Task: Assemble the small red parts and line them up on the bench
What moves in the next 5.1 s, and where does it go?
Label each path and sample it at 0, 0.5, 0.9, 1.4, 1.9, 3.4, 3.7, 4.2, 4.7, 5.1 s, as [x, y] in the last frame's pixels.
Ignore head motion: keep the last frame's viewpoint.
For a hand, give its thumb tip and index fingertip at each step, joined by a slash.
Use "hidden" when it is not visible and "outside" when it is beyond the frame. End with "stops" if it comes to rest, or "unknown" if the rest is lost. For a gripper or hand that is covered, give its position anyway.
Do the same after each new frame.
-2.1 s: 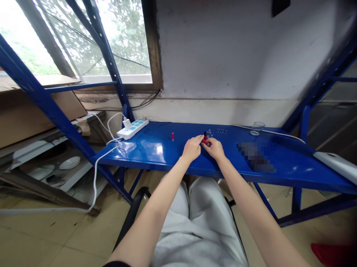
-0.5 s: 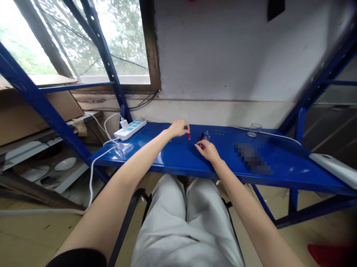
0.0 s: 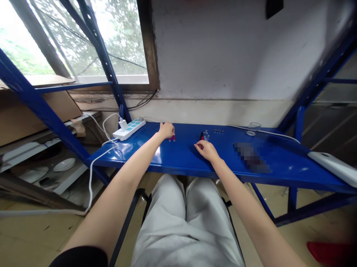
left hand: [174, 134]/[173, 135] [173, 134]/[174, 135] [172, 134]/[174, 135] [172, 135]/[174, 135] [173, 135]/[174, 136] [178, 134]/[180, 131] [193, 141]/[197, 135] [202, 146]/[205, 138] [199, 141]/[199, 142] [196, 143]/[197, 144]
right hand: [195, 145]/[197, 148] [195, 145]/[197, 149] [196, 145]/[197, 149] [196, 145]/[198, 149] [196, 145]/[198, 149] [205, 139]/[204, 143] [211, 142]/[210, 143] [208, 144]/[209, 145] stops

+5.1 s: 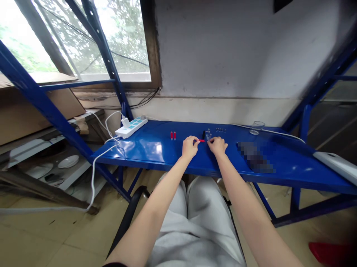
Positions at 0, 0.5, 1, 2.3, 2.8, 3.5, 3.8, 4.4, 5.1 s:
small red cylindrical part: [201, 141] [198, 138] [197, 138] [202, 138] [199, 141] [201, 140] [200, 139] [182, 136] [179, 136]
left hand: [198, 142]/[199, 142] [193, 139]/[194, 140] [192, 139]/[193, 137] [197, 145]/[202, 137] [196, 139]/[199, 137] [200, 138]/[200, 137] [199, 135]/[201, 135] [180, 133]/[183, 134] [177, 132]/[179, 134]
right hand: [209, 142]/[210, 142] [205, 144]/[205, 145] [204, 144]/[205, 145] [204, 143]/[206, 145] [201, 144]/[202, 145] stops

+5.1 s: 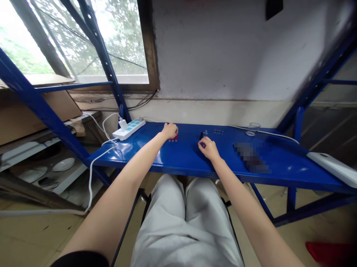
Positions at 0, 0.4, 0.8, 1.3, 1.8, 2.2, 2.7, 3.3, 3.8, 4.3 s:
small black cylindrical part: hidden hidden hidden hidden [201, 137] [201, 137] [200, 137] [193, 141] [192, 142] [191, 139]
left hand: [175, 134]/[177, 135] [175, 134]/[177, 135] [175, 134]/[176, 135] [178, 134]/[179, 132] [195, 141]/[200, 134] [199, 142]/[203, 133] [199, 138]/[200, 137] [191, 141]/[190, 141] [190, 142]/[189, 141] [189, 139]/[187, 139]
right hand: [200, 144]/[199, 145] [200, 144]/[199, 145] [200, 144]/[199, 145] [200, 144]/[200, 145] [214, 139]/[211, 138] [208, 144]/[205, 143] [204, 144]/[202, 141] [201, 143]/[202, 140] [201, 143]/[201, 140] [202, 140]/[201, 139]

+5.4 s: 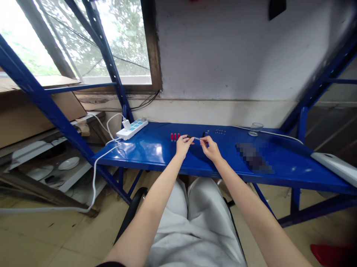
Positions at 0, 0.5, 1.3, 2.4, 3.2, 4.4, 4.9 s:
small black cylindrical part: [190, 137] [190, 137] [189, 137] [198, 137] [197, 140] [195, 130] [183, 137]
left hand: [194, 138]/[189, 136] [193, 137]/[188, 136] [192, 137]/[190, 134] [196, 141]/[196, 134] [195, 138]/[193, 137] [194, 130]/[195, 129] [184, 136]/[184, 135]

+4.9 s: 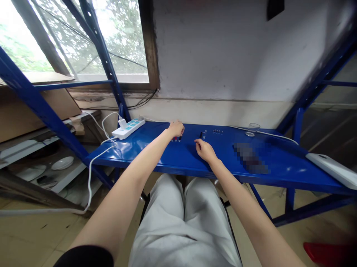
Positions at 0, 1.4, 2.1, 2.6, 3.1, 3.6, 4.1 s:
left hand: [181, 136]/[181, 135] [179, 135]/[178, 134] [179, 135]/[178, 135] [186, 130]/[186, 128] [198, 139]/[201, 128] [199, 136]/[200, 135] [195, 138]/[196, 139]
right hand: [197, 144]/[194, 142] [198, 144]/[194, 142] [198, 145]/[194, 142] [207, 142]/[206, 140] [205, 145]/[204, 142] [204, 144]/[203, 140] [200, 142]/[202, 138]

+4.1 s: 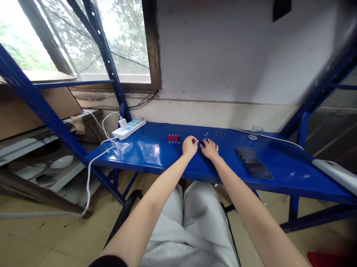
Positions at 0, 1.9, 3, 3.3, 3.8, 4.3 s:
small black cylindrical part: [197, 141] [197, 141] [196, 140] [197, 140] [200, 141] [178, 139]
left hand: [196, 141]/[197, 141] [194, 141]/[194, 141] [192, 146]/[196, 135] [193, 147]/[198, 136] [195, 147]/[200, 137] [174, 138]/[175, 134]

